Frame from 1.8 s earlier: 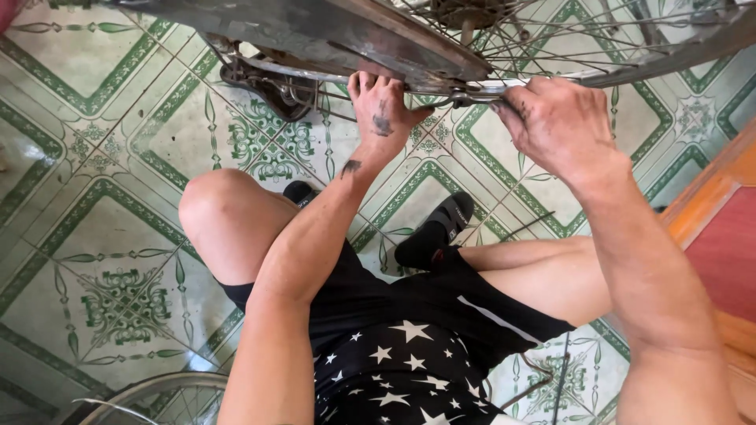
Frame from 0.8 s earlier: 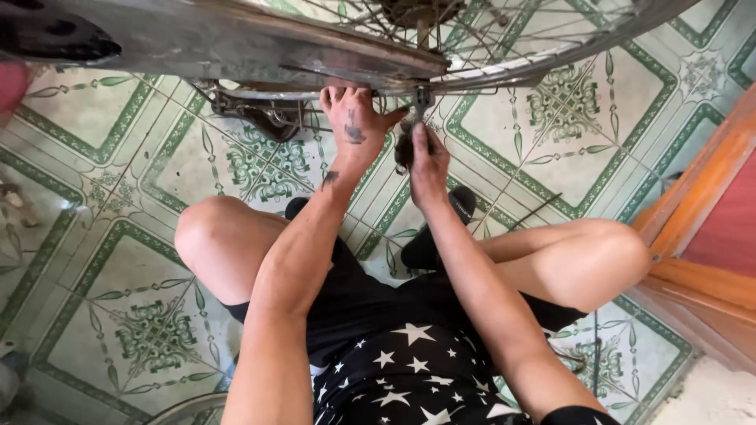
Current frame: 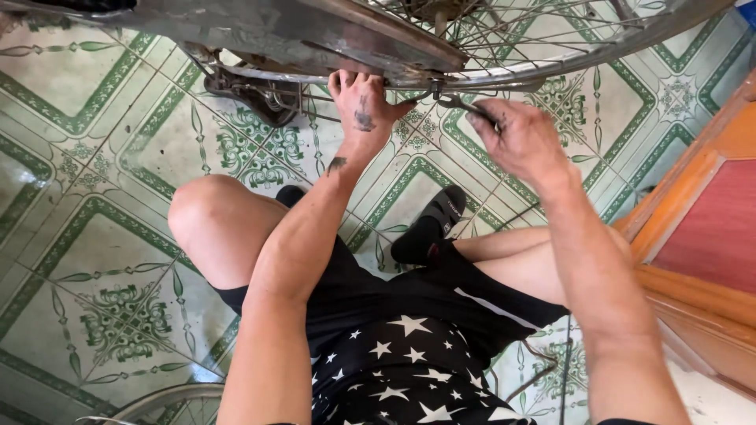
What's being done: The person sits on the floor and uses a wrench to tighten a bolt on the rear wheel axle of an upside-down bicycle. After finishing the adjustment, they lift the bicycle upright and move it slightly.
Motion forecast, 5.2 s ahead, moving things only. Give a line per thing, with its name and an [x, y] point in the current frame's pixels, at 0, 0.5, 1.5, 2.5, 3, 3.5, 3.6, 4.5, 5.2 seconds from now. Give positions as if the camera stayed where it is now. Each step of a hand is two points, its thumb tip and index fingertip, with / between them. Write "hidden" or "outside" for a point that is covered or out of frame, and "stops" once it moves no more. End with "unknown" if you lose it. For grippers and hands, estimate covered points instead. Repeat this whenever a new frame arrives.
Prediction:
metal combination wrench: [478, 112] [478, 94] [452, 123] [481, 102] [481, 101] [451, 119] [447, 122] [478, 108] [446, 120]
right hand: [473, 119]/[476, 115] [474, 105]/[482, 92] [446, 120]/[439, 130] [483, 110]/[485, 99] [483, 106]/[488, 100] [446, 118]/[442, 128] [444, 120]/[437, 125] [472, 112]/[476, 107] [443, 118]/[438, 129]

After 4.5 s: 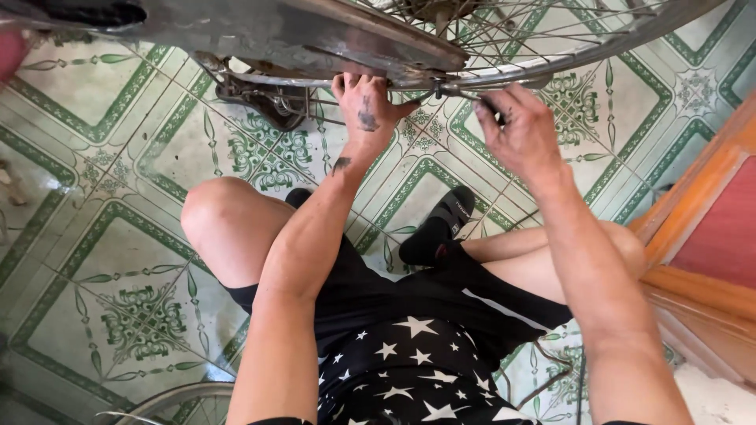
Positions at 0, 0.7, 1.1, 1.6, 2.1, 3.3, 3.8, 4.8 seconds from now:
metal combination wrench: [482, 102] [451, 115] [430, 121] [417, 133] [483, 102] [446, 120] [431, 138] [468, 107]
right hand: [476, 105]/[480, 100] [447, 113]/[444, 124] [427, 118]/[414, 125] [419, 131]/[405, 135] [481, 109]/[488, 103] [440, 124]/[433, 133] [421, 143]/[414, 151] [457, 111]/[453, 110]

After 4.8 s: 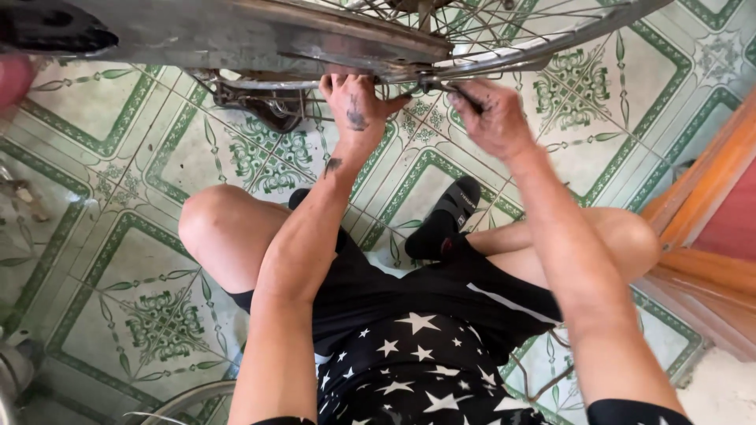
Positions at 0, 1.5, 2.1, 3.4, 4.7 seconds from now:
metal combination wrench: [461, 94] [474, 80] [475, 81] [480, 85] [415, 123]
right hand: [449, 99]/[446, 98] [479, 96]/[489, 83] [476, 94]/[482, 89] [482, 89]/[488, 75] [419, 121]/[405, 120]

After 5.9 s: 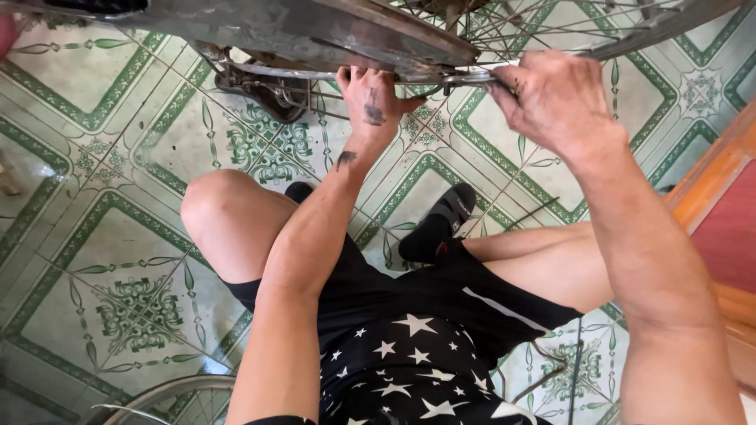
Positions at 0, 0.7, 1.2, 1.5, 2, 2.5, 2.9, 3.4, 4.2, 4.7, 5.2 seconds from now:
metal combination wrench: [494, 80] [481, 102] [429, 121] [456, 134] [479, 107] [457, 109] [421, 116] [466, 121] [460, 108] [416, 123] [468, 116]
left hand: [423, 100]/[396, 72] [426, 98]/[393, 84] [416, 97]/[387, 84] [419, 99]/[388, 80] [421, 101]/[387, 86] [419, 99]/[387, 83] [416, 104]/[385, 85] [417, 101]/[383, 90] [414, 101]/[381, 78] [413, 102]/[382, 83] [414, 103]/[385, 76]
right hand: [493, 89]/[503, 79] [477, 102]/[478, 112] [430, 119]/[414, 118] [449, 134]/[441, 139] [470, 109]/[474, 108] [448, 111]/[443, 119] [422, 112]/[411, 120] [459, 125]/[456, 127] [452, 109]/[447, 118] [423, 119]/[404, 125] [462, 119]/[468, 134]

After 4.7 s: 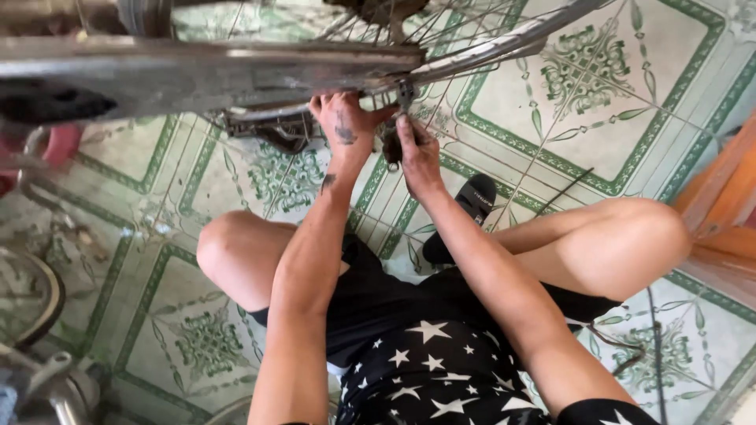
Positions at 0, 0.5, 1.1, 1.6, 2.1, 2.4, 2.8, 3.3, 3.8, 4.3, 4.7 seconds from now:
metal combination wrench: [399, 125] [450, 107] [445, 97] [406, 115] [398, 138] [441, 121] [429, 106] [403, 111] [394, 118] [390, 120] [387, 119]
left hand: [397, 105]/[363, 94] [397, 106]/[364, 87] [398, 109]/[363, 102] [391, 109]/[361, 101] [382, 110]/[357, 108] [393, 115]/[358, 105] [396, 107]/[363, 97] [392, 103]/[366, 90] [380, 112]/[366, 97] [373, 106]/[368, 99] [370, 102]/[370, 91]
right hand: [403, 121]/[390, 130] [443, 112]/[455, 124] [437, 100]/[446, 105] [404, 114]/[397, 125] [400, 135]/[389, 150] [432, 125]/[435, 136] [424, 107]/[428, 121] [400, 116]/[390, 122] [396, 112]/[388, 132] [390, 111]/[384, 131] [379, 113]/[373, 119]

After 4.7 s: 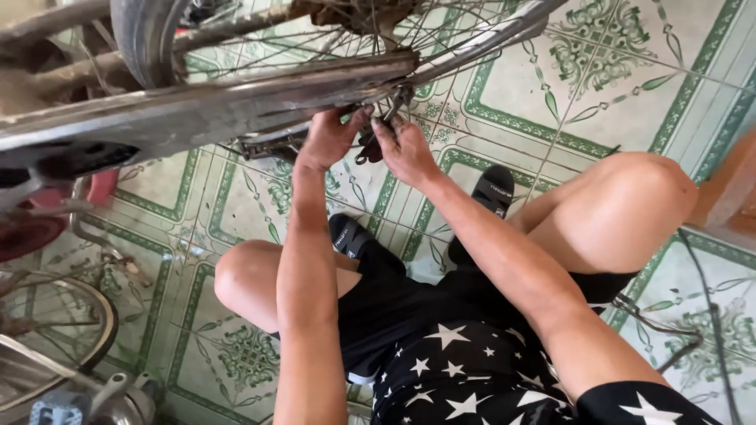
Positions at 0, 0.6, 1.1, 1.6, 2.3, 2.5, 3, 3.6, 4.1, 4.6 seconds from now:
metal combination wrench: [383, 124] [371, 129] [350, 106] [352, 106] [434, 109] [435, 98] [425, 103] [406, 121] [379, 127] [365, 130]
left hand: [366, 110]/[365, 98] [353, 107]/[360, 104] [338, 114]/[348, 111] [344, 117]/[352, 115] [377, 125]/[357, 87] [397, 124]/[363, 91] [407, 113]/[366, 94] [400, 107]/[359, 97] [377, 112]/[368, 97] [352, 112]/[359, 106]
right hand: [373, 120]/[371, 126] [371, 121]/[361, 130] [369, 92]/[346, 105] [370, 92]/[347, 101] [436, 121]/[445, 116] [431, 106]/[443, 99] [431, 108]/[433, 93] [396, 120]/[396, 117] [378, 117]/[371, 131] [376, 107]/[365, 124]

